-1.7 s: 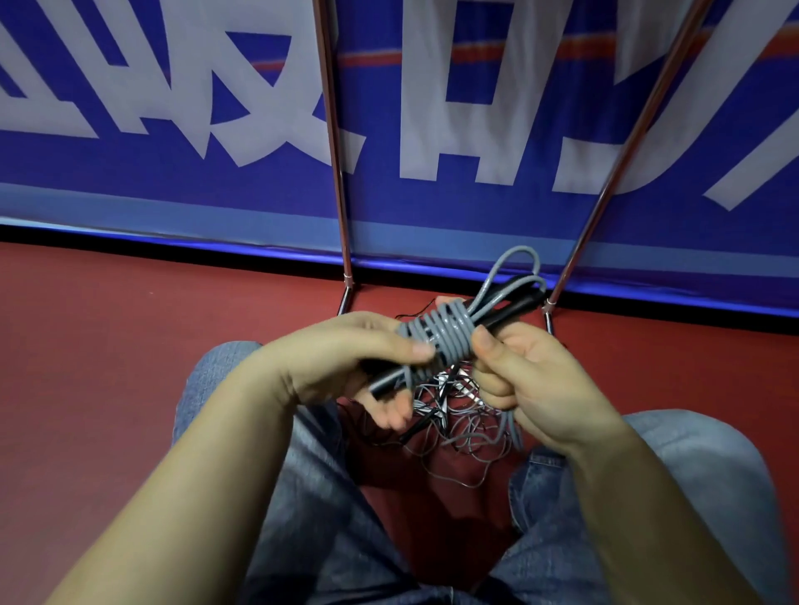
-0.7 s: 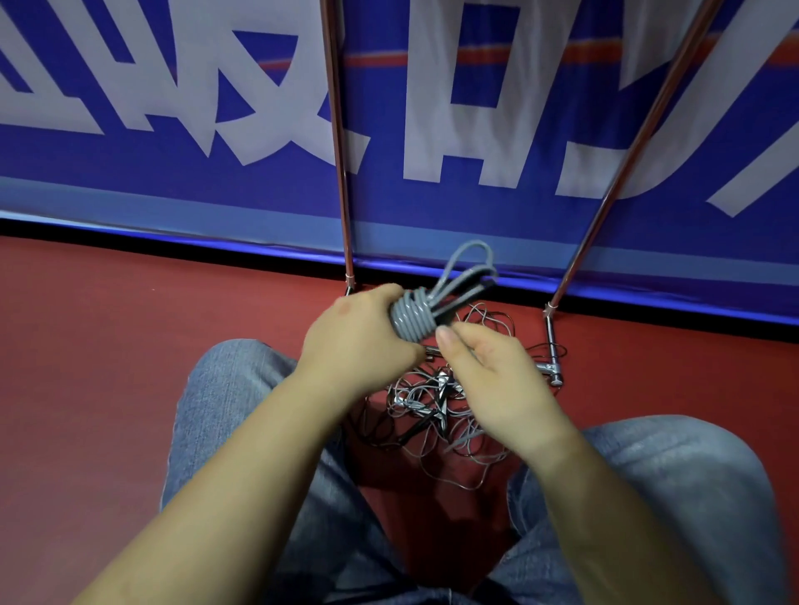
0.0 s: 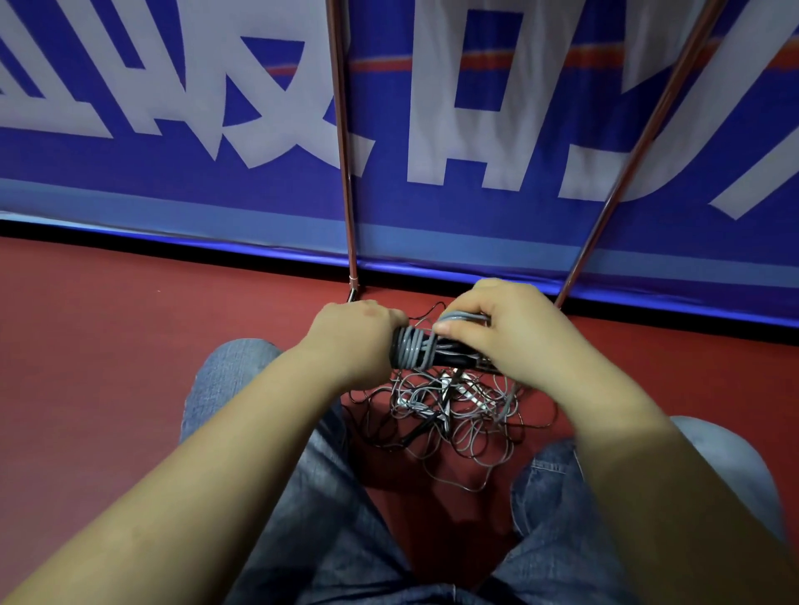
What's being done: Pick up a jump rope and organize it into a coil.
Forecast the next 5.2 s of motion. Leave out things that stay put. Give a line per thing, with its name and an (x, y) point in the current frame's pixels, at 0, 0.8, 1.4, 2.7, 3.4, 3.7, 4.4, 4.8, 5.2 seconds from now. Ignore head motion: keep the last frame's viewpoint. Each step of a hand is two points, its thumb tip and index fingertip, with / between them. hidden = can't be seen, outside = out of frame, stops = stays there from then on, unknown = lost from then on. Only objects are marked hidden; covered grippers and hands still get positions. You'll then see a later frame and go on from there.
gray jump rope with black handles: (417, 348) (443, 365) (440, 345) (459, 376) (459, 352) (447, 347) (444, 346) (435, 363) (456, 340)
left hand: (385, 345)/(403, 328) (417, 354)/(444, 330) (431, 376)/(428, 344) (428, 386)/(454, 354) (455, 402)/(451, 368) (443, 401)/(444, 365) (473, 384)/(447, 356) (447, 316)/(486, 370) (472, 381)/(466, 353)
right hand: (429, 321)/(432, 325) (460, 339)/(474, 370) (453, 350)/(467, 377) (481, 356)/(498, 386) (464, 330)/(458, 336) (481, 319)/(452, 317) (472, 339)/(464, 374) (476, 340)/(462, 365) (469, 319)/(460, 344)

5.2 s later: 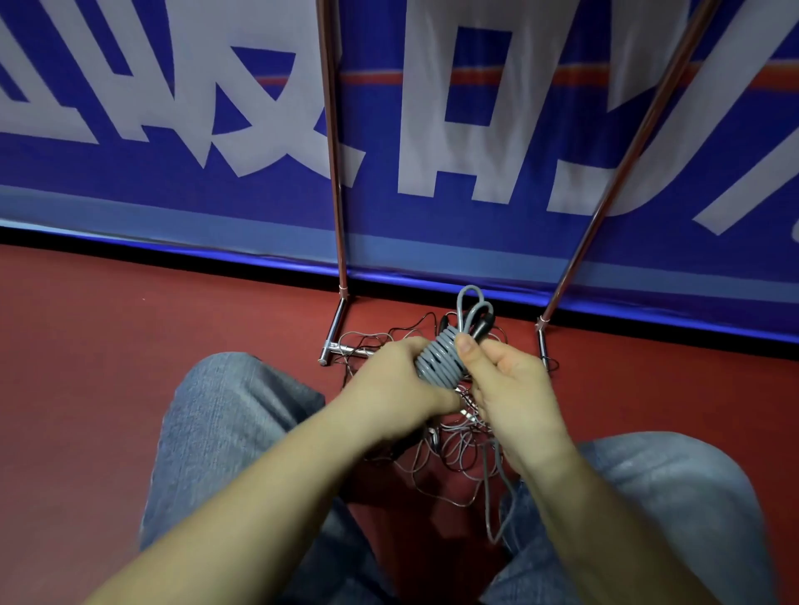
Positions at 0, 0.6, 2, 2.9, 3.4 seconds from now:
gray jump rope with black handles: (443, 358) (438, 349) (388, 312) (437, 306) (400, 298)
left hand: (459, 400)/(453, 371) (440, 363)/(431, 326) (399, 351)/(397, 331) (442, 351)/(448, 324) (422, 344)/(417, 329)
right hand: (457, 336)/(447, 361) (443, 327)/(474, 377) (433, 343)/(429, 356) (456, 300)/(462, 332) (452, 316)/(466, 340)

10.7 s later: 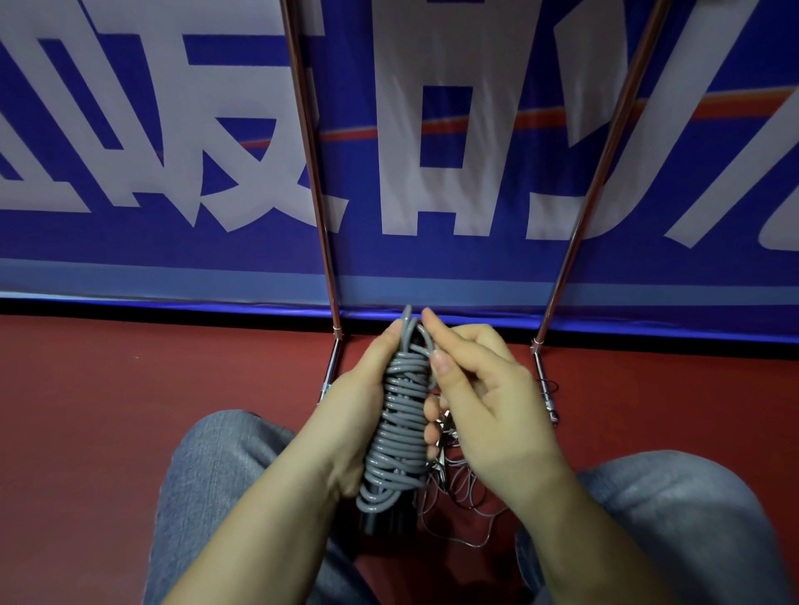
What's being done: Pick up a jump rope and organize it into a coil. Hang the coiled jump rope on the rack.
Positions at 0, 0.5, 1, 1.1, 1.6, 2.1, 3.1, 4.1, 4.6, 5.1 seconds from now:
gray jump rope with black handles: hidden hidden (402, 375) (398, 378) (398, 366) (399, 389) (471, 315) (372, 70) (362, 92) (318, 39)

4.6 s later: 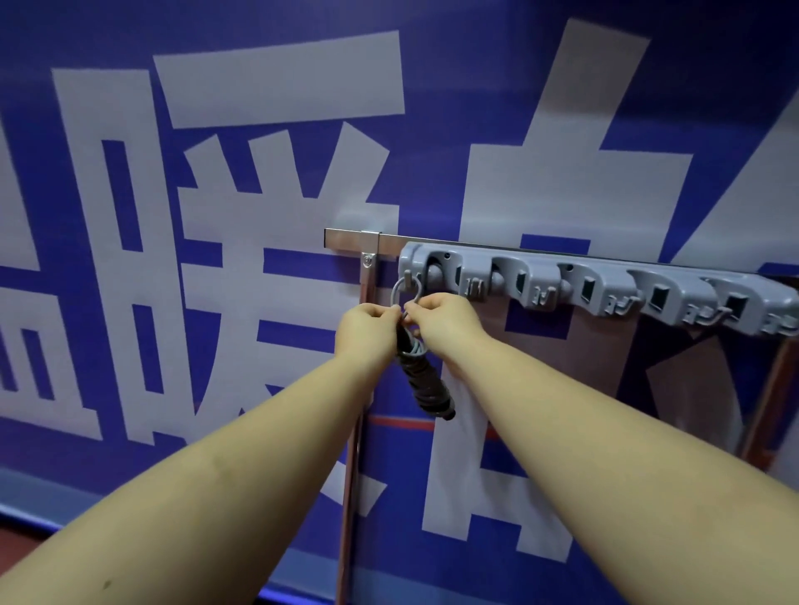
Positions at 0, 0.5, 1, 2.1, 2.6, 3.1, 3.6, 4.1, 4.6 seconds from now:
gray jump rope with black handles: (422, 374) (393, 334) stops
left hand: (396, 306)/(406, 321) (431, 374)/(436, 359) outside outside outside outside outside outside outside
right hand: (406, 307)/(401, 323) (464, 376)/(459, 362) outside outside outside outside outside outside outside

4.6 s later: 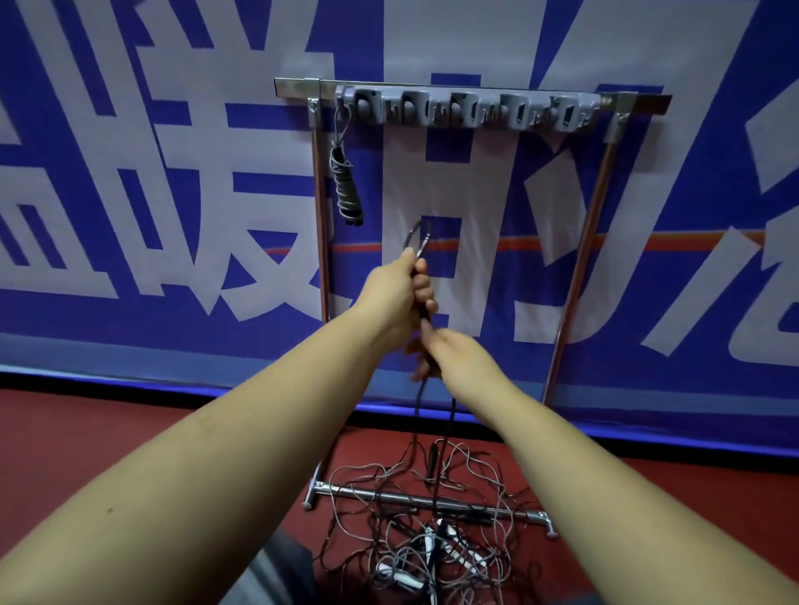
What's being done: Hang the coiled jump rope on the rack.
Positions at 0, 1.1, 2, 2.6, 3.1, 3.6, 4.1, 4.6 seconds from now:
black jump rope: (422, 312) (433, 379) (429, 441) (428, 446) (399, 454) (460, 478) (425, 526) (408, 481)
left hand: (411, 247)/(422, 266) (427, 375)/(436, 401) (385, 379)/(425, 399) (424, 401)/(439, 422) (345, 382)/(362, 383) (455, 480)/(467, 522) (424, 427)/(432, 453) (337, 398)/(354, 405)
right hand: (417, 316)/(406, 357) (483, 312)/(444, 328) (455, 378)/(435, 379) (459, 376)/(423, 397) (431, 470)/(417, 498) (495, 400)/(484, 406) (445, 448)/(415, 486) (425, 467)/(414, 498)

